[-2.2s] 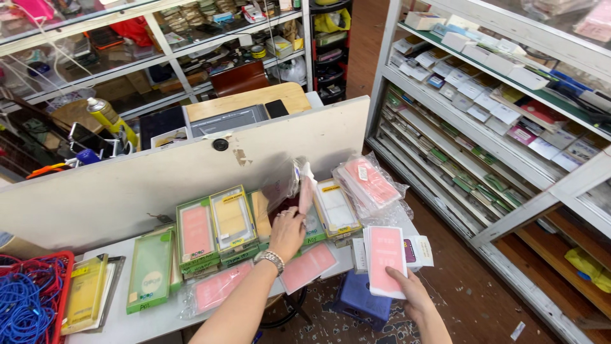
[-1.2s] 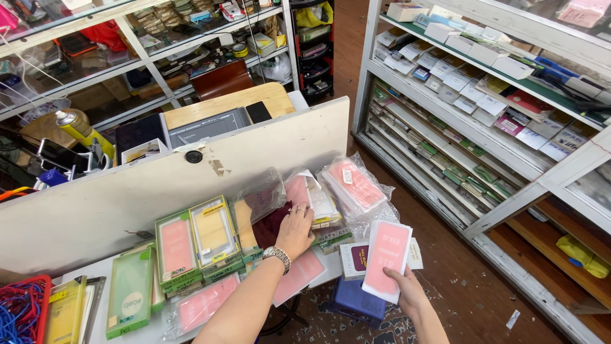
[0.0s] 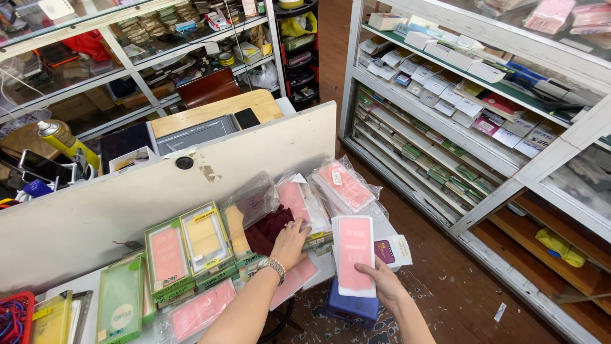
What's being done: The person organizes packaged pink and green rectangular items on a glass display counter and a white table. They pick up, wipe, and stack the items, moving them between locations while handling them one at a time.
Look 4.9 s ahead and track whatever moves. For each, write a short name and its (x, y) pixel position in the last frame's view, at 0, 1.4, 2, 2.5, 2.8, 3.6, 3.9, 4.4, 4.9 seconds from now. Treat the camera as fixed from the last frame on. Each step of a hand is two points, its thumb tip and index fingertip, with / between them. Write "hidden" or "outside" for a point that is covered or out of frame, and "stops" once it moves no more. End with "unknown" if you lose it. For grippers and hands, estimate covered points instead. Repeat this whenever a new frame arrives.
stack of white-edged pink screen protectors: (355, 254) (334, 253) (332, 251) (332, 249) (325, 240) (398, 217) (381, 205) (312, 214) (303, 194)
clear plastic bag: (252, 199) (252, 199) (252, 199) (252, 199) (252, 199) (252, 199) (252, 199) (253, 194) (238, 184)
maroon cloth: (267, 227) (253, 217) (251, 207) (255, 212) (258, 224) stops
left hand: (303, 255)/(308, 230) (275, 255)/(274, 227) (270, 242)/(271, 223) (268, 253)/(269, 233) (294, 221)/(299, 224) (391, 196)/(394, 193) (339, 188)/(340, 186) (258, 198)/(253, 178) (216, 172)/(217, 168)
right hand: (357, 265)/(358, 254) (334, 264)/(336, 256) (333, 262)/(332, 254) (335, 258)/(335, 249) (327, 248)/(330, 235) (405, 220)/(400, 210) (383, 207)/(380, 199) (316, 211)/(315, 205) (306, 195)/(295, 195)

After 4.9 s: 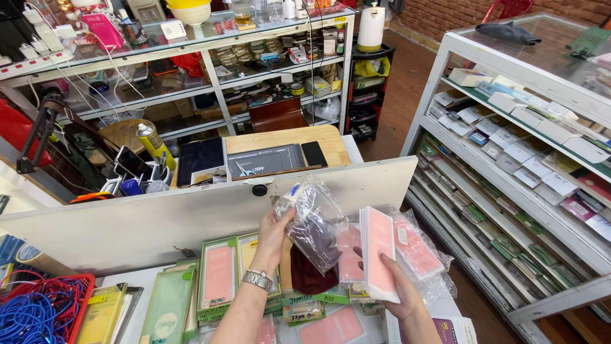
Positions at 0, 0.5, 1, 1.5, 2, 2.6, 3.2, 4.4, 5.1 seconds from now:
stack of white-edged pink screen protectors: (378, 253) (403, 274) outside outside outside outside outside outside outside
clear plastic bag: (313, 226) (359, 247) (462, 301) outside outside outside outside outside outside
left hand: (294, 209)/(294, 204) (340, 220)/(338, 219) (436, 243)/(433, 251) (576, 330)/(577, 339) outside outside outside outside outside
right hand: (383, 257)/(367, 251) (407, 283)/(404, 271) outside outside outside outside outside outside outside

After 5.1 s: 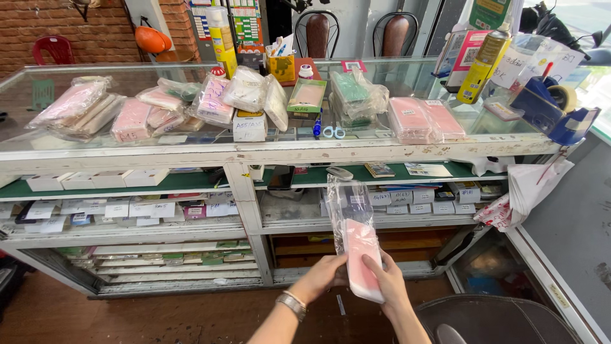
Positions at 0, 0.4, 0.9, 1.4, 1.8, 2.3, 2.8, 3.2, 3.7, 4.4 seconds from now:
stack of white-edged pink screen protectors: (363, 259) (353, 254) (374, 212) (485, 167) (504, 129) (508, 134) (508, 134) (508, 134) hidden hidden
clear plastic bag: (349, 212) (327, 219) (375, 217) (486, 172) (505, 130) (511, 137) (511, 137) (511, 137) hidden hidden
clear bag with barcode label: (443, 118) (443, 118) (443, 118) (443, 118) (443, 118) (461, 124) (497, 113) (396, 136) (280, 230) outside
stack of pink screen protectors: hidden hidden hidden hidden hidden (463, 123) (498, 114) (396, 138) (278, 239) outside
left hand: (345, 253)/(352, 261) (332, 228)/(334, 225) (382, 227)/(382, 222) (476, 175)/(471, 177) (482, 135)/(477, 132) (472, 142)/(462, 136) (471, 128)/(463, 117) (389, 137)/(387, 135) (271, 237)/(264, 218) outside
right hand: (363, 256)/(371, 248) (371, 258)/(384, 237) (401, 239)/(417, 218) (507, 196)/(507, 191) (521, 139)/(541, 133) (475, 131)/(483, 142) (510, 133)/(526, 125) (419, 158)/(426, 142) (297, 194)/(299, 191) (192, 337)/(198, 340)

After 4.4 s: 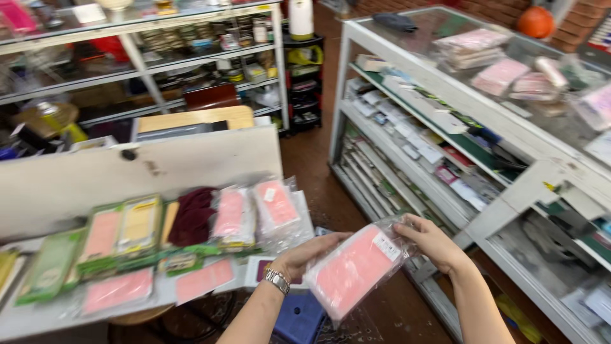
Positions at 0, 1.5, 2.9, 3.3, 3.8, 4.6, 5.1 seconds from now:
clear bag with barcode label: (357, 267) (102, 264) (161, 209) (150, 213) stops
stack of pink screen protectors: (353, 269) (110, 264) (258, 200) (210, 202) (236, 224) (278, 257) (259, 276)
green-edged clear plastic box: (199, 249) (199, 249) (199, 249) (199, 249) (199, 249) (199, 249) (218, 235)
left hand: (338, 236)/(355, 240) (9, 282)/(44, 264) (133, 210)/(136, 208) (157, 191)/(168, 186) (220, 198)/(232, 200) (211, 253)/(220, 236) (200, 239)/(204, 237)
right hand: (396, 227)/(394, 232) (157, 240)/(156, 247) (259, 194)/(268, 193) (225, 211)/(237, 209) (230, 227)/(247, 217) (270, 253)/(279, 250) (258, 268)/(260, 265)

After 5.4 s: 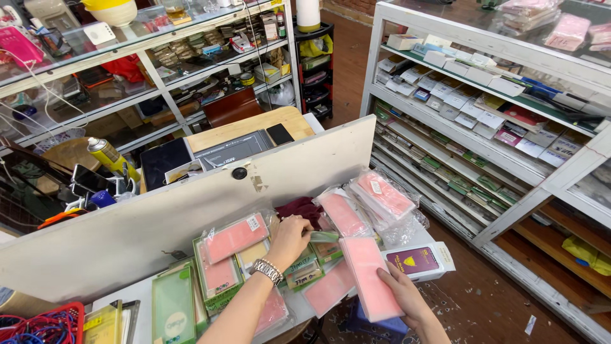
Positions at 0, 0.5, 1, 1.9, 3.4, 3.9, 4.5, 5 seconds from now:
clear bag with barcode label: (236, 237) (236, 237) (236, 237) (236, 237) (255, 227) (254, 233) stops
stack of pink screen protectors: (370, 277) (360, 294) (358, 297) (330, 254) (316, 212) stops
stack of pink screen protectors: (235, 239) (235, 239) (235, 239) (235, 239) (251, 230) (252, 235) (343, 219) (349, 244)
green-edged clear plastic box: (324, 238) (333, 242) (340, 253) (334, 257) (315, 216) (315, 216) (315, 216) (320, 218)
left hand: (308, 234)/(308, 232) (326, 248)/(328, 242) (325, 263)/(332, 259) (326, 270)/(331, 265) (231, 242)/(228, 246) (216, 246)/(221, 242) (217, 237)/(214, 239) (302, 248)/(308, 236)
right hand: (379, 270)/(371, 262) (365, 287)/(366, 268) (362, 286)/(359, 275) (347, 269)/(355, 266) (293, 214)/(288, 213) (292, 215)/(289, 214) (364, 224)/(364, 221) (358, 249)/(356, 245)

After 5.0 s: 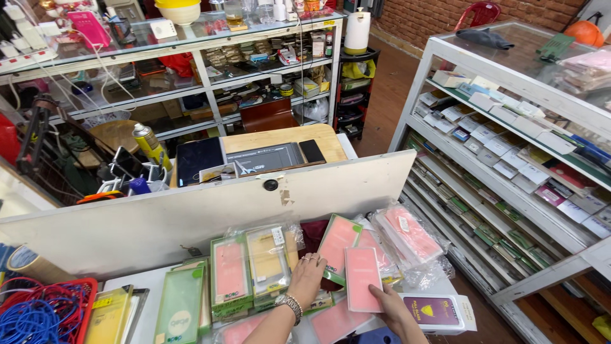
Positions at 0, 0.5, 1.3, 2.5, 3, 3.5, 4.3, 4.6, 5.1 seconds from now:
stack of pink screen protectors: (338, 243) (342, 240) (342, 249) (344, 253) (343, 249) (344, 249) (346, 242) (348, 233) (355, 240)
stack of pink screen protectors: (363, 279) (382, 322) (378, 308) (359, 282) hidden hidden hidden hidden hidden
green-edged clear plastic box: (338, 247) (343, 243) (346, 251) (344, 256) (345, 252) (345, 253) (348, 247) (349, 243) (353, 252)
left hand: (316, 275)/(324, 263) (332, 269)/(335, 261) (340, 274)/(345, 265) (349, 286)/(350, 282) (350, 279)/(350, 275) (350, 279)/(341, 266) (343, 261)/(334, 251) (341, 247)/(332, 242) (351, 251)/(338, 242)
right hand: (372, 286)/(369, 280) (388, 331)/(387, 309) (382, 295)/(378, 272) (362, 285)/(364, 282) (359, 270)/(355, 269) (364, 267)/(367, 254) (364, 256)/(361, 243) (370, 240)/(367, 233) (367, 249)/(367, 242)

